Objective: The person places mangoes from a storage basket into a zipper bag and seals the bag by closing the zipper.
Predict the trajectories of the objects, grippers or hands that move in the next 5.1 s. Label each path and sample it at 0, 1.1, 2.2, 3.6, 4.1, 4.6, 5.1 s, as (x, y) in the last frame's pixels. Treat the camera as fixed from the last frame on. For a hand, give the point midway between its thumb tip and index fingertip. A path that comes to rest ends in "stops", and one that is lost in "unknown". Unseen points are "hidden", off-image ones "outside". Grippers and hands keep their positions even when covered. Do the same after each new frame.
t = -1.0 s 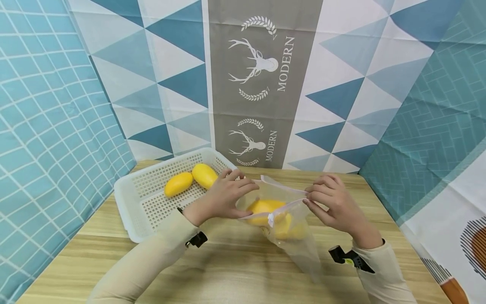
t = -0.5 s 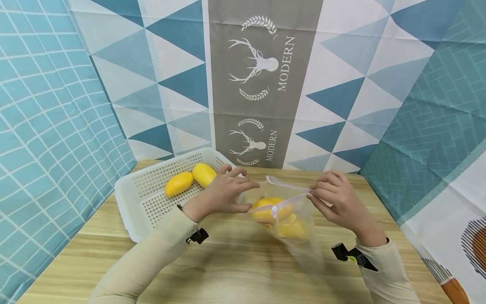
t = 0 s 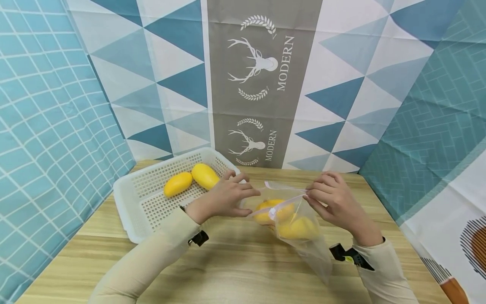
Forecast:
left hand: (252, 204) (247, 206) (212, 171) (178, 165) (177, 176) (175, 184) (170, 184)

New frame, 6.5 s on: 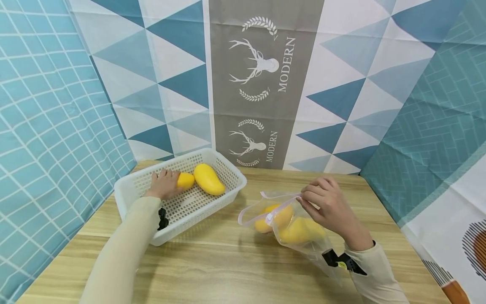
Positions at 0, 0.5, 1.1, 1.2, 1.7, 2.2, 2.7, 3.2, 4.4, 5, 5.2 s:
orange-yellow mango: (181, 182) (183, 176) (184, 171) (184, 170) (183, 163) (185, 158) (192, 154) (208, 154) (235, 179) (245, 198) (247, 204)
left hand: (175, 181) (176, 177) (176, 171) (176, 170) (175, 164) (176, 158) (184, 155) (199, 156) (227, 182) (235, 200) (238, 206)

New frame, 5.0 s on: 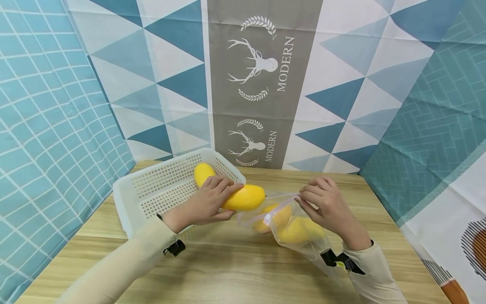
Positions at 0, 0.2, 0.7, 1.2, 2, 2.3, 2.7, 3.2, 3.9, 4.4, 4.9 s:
orange-yellow mango: (244, 198) (246, 204) (250, 208) (258, 209) (270, 215) (279, 221) (295, 247) stops
left hand: (234, 200) (237, 206) (241, 210) (251, 211) (262, 217) (262, 220) (263, 220) (262, 218) (241, 184) (224, 162) (214, 152)

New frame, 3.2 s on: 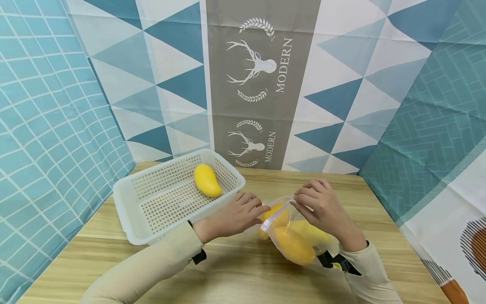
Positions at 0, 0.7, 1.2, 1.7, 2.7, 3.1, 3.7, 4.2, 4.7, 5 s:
curved yellow mango: (207, 181) (207, 181) (207, 181) (207, 181) (207, 181) (208, 181) (208, 181) (205, 182) (199, 180) (197, 179)
left hand: (261, 218) (240, 184) (223, 162) (213, 152) (197, 161) (200, 171) (205, 178) (203, 179) (195, 181) (190, 181)

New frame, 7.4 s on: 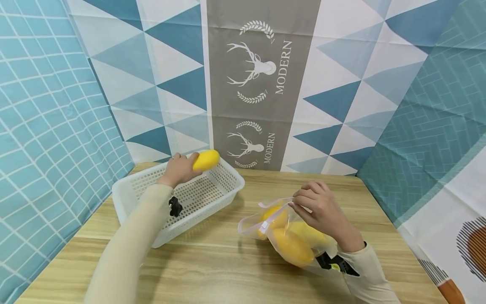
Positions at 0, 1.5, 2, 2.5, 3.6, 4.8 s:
curved yellow mango: (203, 162) (219, 162) (231, 174) (237, 191) (257, 214) (279, 224)
left hand: (194, 162) (206, 165) (216, 177) (222, 195) (243, 218) (263, 230)

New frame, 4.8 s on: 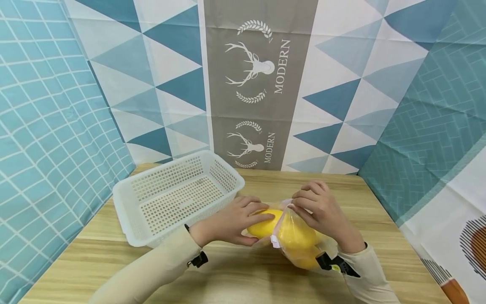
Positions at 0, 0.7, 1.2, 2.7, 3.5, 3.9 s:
orange-yellow mango: (301, 255) (301, 255) (301, 255) (301, 255) (301, 255) (288, 255)
curved yellow mango: (277, 225) (285, 226) (298, 227) stops
left hand: (262, 230) (255, 225) (267, 229) (243, 245) (240, 241) (238, 231)
right hand: (288, 210) (287, 209) (288, 208) (290, 208) (291, 207) (294, 202)

